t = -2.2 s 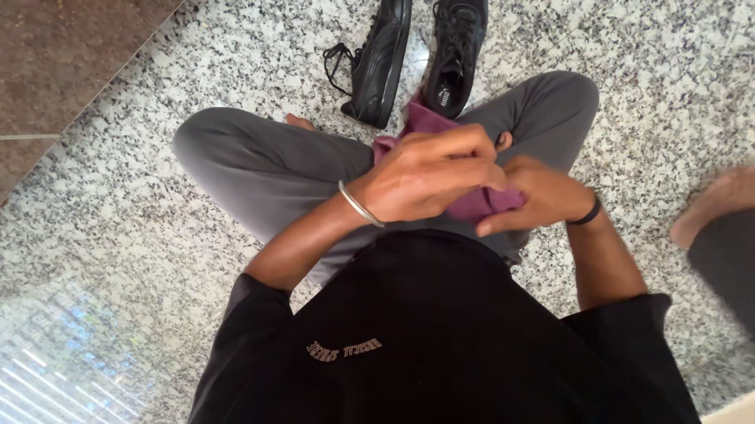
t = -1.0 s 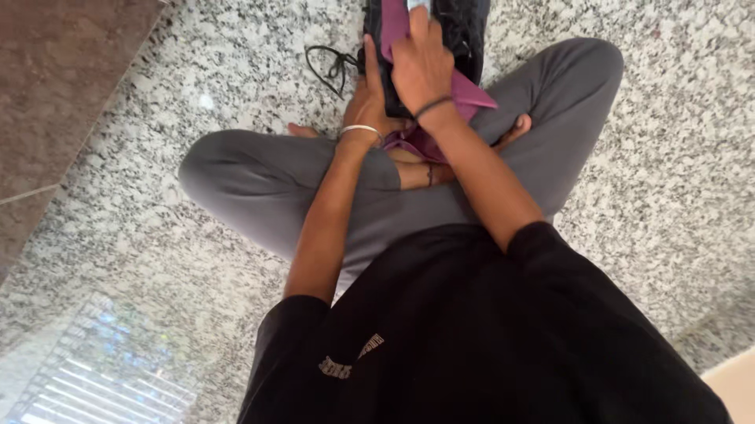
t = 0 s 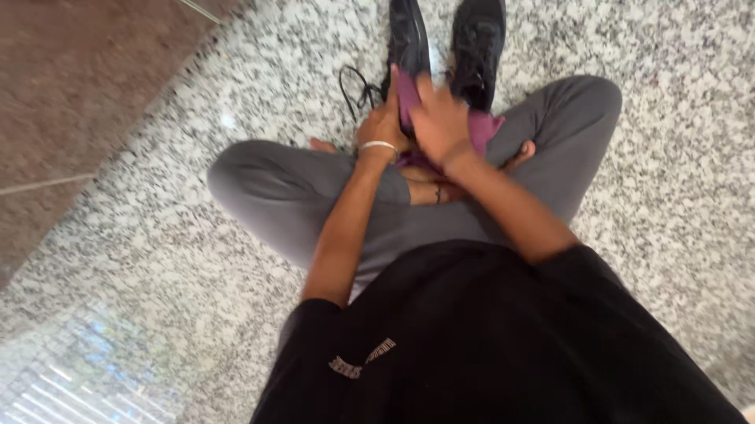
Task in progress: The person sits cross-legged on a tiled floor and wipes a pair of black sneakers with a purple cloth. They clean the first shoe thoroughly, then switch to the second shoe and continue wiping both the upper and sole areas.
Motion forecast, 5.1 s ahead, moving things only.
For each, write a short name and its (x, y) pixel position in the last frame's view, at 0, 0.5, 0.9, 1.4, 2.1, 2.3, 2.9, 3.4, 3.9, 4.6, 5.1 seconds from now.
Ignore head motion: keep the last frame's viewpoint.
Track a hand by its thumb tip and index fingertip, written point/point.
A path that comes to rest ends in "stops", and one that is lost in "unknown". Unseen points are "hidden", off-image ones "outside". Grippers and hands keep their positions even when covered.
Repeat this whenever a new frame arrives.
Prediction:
purple cloth: (472, 130) (432, 130) (425, 134) (444, 146) (424, 120) (435, 95) (429, 100) (416, 116) (417, 114) (420, 112) (417, 107)
black sneaker: (408, 53) (420, 59) (401, 47) (410, 45) (389, 43) (391, 51) (395, 50) (398, 48) (399, 44) stops
left hand: (410, 139)/(389, 60) (412, 120)/(376, 59) (386, 84)/(380, 97) (377, 72)/(383, 86) (338, 58)/(357, 57) (340, 65)/(361, 57) (381, 65)/(364, 63) stops
right hand: (419, 108)/(420, 95) (432, 115)/(433, 105) (408, 115)/(424, 106) (418, 94)/(425, 91) (421, 74)/(421, 70) (434, 64)/(436, 61) (426, 68)/(429, 66) (420, 86)/(425, 84) (418, 80)/(421, 74) (424, 68)/(431, 59) (424, 72)/(429, 66)

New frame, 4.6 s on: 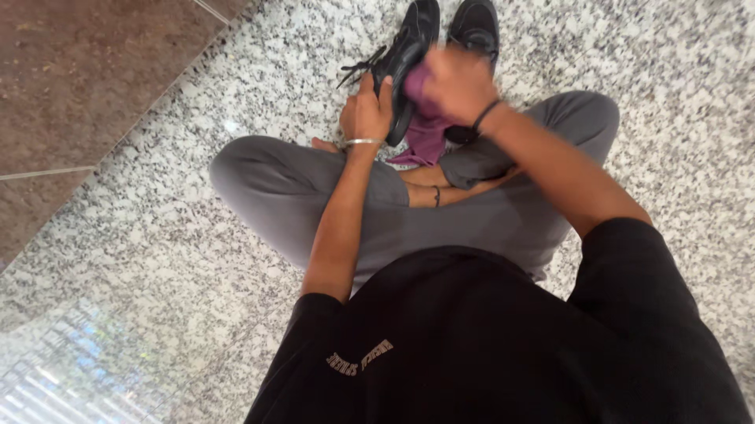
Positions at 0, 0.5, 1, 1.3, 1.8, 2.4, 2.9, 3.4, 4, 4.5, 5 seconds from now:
purple cloth: (425, 124) (422, 119) (429, 108) (437, 98) (424, 106) (413, 101) (390, 103) (420, 148) (407, 106) (397, 100) (393, 105)
black sneaker: (405, 61) (408, 57) (394, 66) (385, 64) (386, 69) (378, 57) (379, 51) (372, 45) (374, 54) (367, 66) (361, 71)
left hand: (387, 77)/(371, 75) (389, 78)/(372, 74) (399, 87)/(365, 57) (377, 87)/(347, 58) (379, 90)/(349, 60) (360, 49)/(346, 53) (358, 50)/(344, 57) (365, 100)/(359, 75) (384, 128)/(372, 85) (395, 134)/(375, 96) (398, 136)/(373, 92)
right hand: (429, 82)/(436, 73) (429, 85)/(434, 80) (447, 69)/(446, 67) (456, 60)/(456, 57) (428, 92)/(430, 81) (412, 84)/(414, 81) (403, 105)/(404, 101) (427, 154)/(423, 144) (424, 68)/(424, 64) (382, 65)/(387, 61) (371, 67)/(380, 68)

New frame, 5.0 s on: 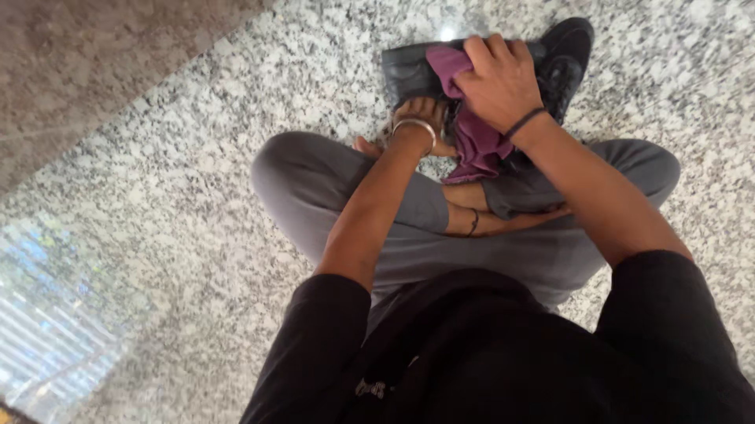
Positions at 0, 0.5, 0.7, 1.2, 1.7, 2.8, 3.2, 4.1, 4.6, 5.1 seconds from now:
purple cloth: (470, 127) (492, 100) (441, 118) (449, 114) (522, 92) (574, 151) outside (656, 251) (687, 206) (564, 110)
black sneaker: (436, 71) (457, 63) (470, 60) (467, 62) (471, 63) (467, 15) (443, 26) stops
black sneaker: (559, 77) (559, 77) (559, 77) (559, 77) (559, 77) (559, 77) (559, 77) (538, 100) (491, 102) (473, 107)
left hand: (456, 152)/(440, 95) (470, 154)/(449, 96) (454, 161)/(448, 123) (459, 158)/(438, 102) (465, 160)/(444, 94) (459, 97)/(446, 37) (524, 146)/(513, 128) (505, 107)/(537, 102) (511, 135)/(483, 134) (494, 154)/(478, 149)
right hand: (459, 80)/(468, 83) (472, 79)/(491, 64) (393, 81)/(399, 72) (403, 103)/(389, 59) (534, 72)/(570, 58) (623, 207)/(639, 177) outside (637, 253)/(668, 238) (625, 159)/(642, 137) (525, 157)/(528, 127)

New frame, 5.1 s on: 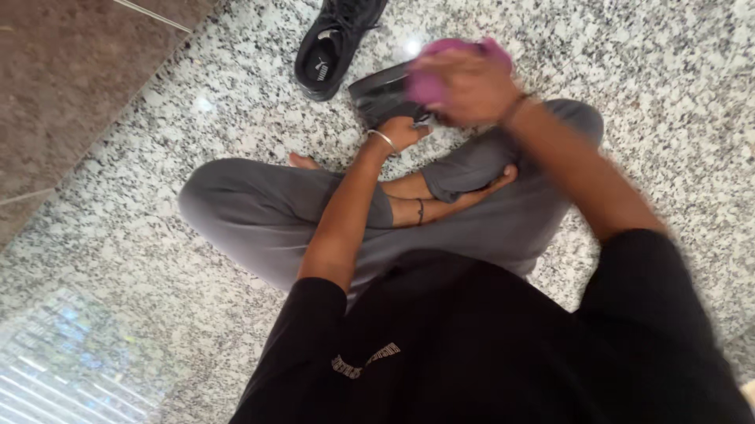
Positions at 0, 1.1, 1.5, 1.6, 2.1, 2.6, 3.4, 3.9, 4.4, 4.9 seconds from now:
purple cloth: (454, 65) (433, 85) (465, 58) (467, 39) (393, 119) (432, 83) (404, 77) (415, 109) (418, 85) (600, 87)
black sneaker: (399, 92) (399, 85) (400, 82) (402, 66) (387, 42) (419, 36) (384, 26) (386, 48) (410, 41) (413, 79)
left hand: (429, 128)/(417, 129) (400, 113)/(385, 103) (421, 127)/(404, 132) (427, 102)/(415, 113) (310, 63)/(383, 56) (322, 72)/(393, 70) (314, 54)/(367, 45) (317, 51)/(361, 40) (341, 68)/(406, 69) (423, 105)/(414, 85)
right hand: (436, 117)/(431, 90) (357, 153)/(343, 133) (460, 76)/(463, 44) (468, 37)/(482, 3) (395, 119)/(402, 88) (380, 100)/(380, 71) (386, 77)/(393, 61) (381, 128)/(391, 114) (400, 87)/(426, 52) (636, 107)/(619, 66)

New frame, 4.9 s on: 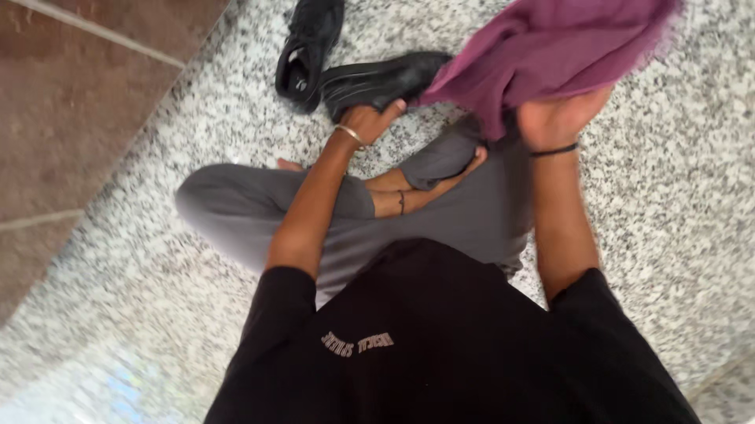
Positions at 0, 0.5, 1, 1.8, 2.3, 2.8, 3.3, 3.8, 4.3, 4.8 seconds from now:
purple cloth: (549, 49) (396, 68) (401, 77) (458, 59) (414, 96) (396, 77) (384, 50) (412, 113) (373, 104) (523, 60)
black sneaker: (383, 81) (371, 95) (360, 107) (387, 92) (363, 89) (362, 95) (383, 116) (362, 72) (314, 73) (380, 55)
left hand: (395, 103)/(387, 88) (408, 136)/(406, 122) (414, 152)/(408, 143) (408, 136)/(388, 143) (312, 120)/(363, 94) (316, 111)/(372, 94) (315, 110)/(376, 95) (323, 116)/(375, 95) (289, 117)/(352, 83) (325, 92)/(369, 85)
right hand: (588, 61)/(561, 26) (350, 117)/(335, 106) (409, 136)/(380, 118) (456, 90)/(438, 57) (400, 100)/(411, 79) (378, 85)/(388, 50) (367, 33)/outside (431, 116)/(428, 100) (393, 106)/(380, 106) (563, 67)/(519, 31)

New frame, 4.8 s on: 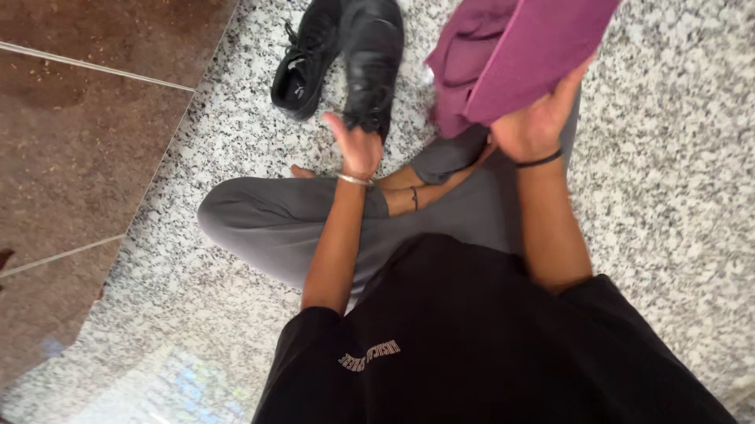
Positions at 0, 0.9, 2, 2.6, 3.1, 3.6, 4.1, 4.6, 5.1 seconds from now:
purple cloth: (519, 57) (386, 21) (472, 78) (398, 69) (374, 67) (417, 67) (426, 42) (463, 21) (395, 55)
black sneaker: (372, 66) (387, 87) (342, 41) hidden hidden hidden (383, 91) (398, 87) (401, 120)
left hand: (323, 115)/(366, 97) (325, 108)/(390, 78) (292, 91)/(341, 52) (427, 143)/(421, 107) (426, 140)/(421, 127) (434, 147)/(430, 119) (420, 112)/(408, 123) (335, 113)/(394, 94) (338, 118)/(383, 83)
right hand: (564, 59)/(510, 26) (363, 44)/(346, 16) (552, 94)/(512, 49) (381, 112)/(352, 100) (406, 101)/(378, 85) (354, 128)/(324, 106) (465, 55)/(448, 30) outside (377, 67)/(379, 50)

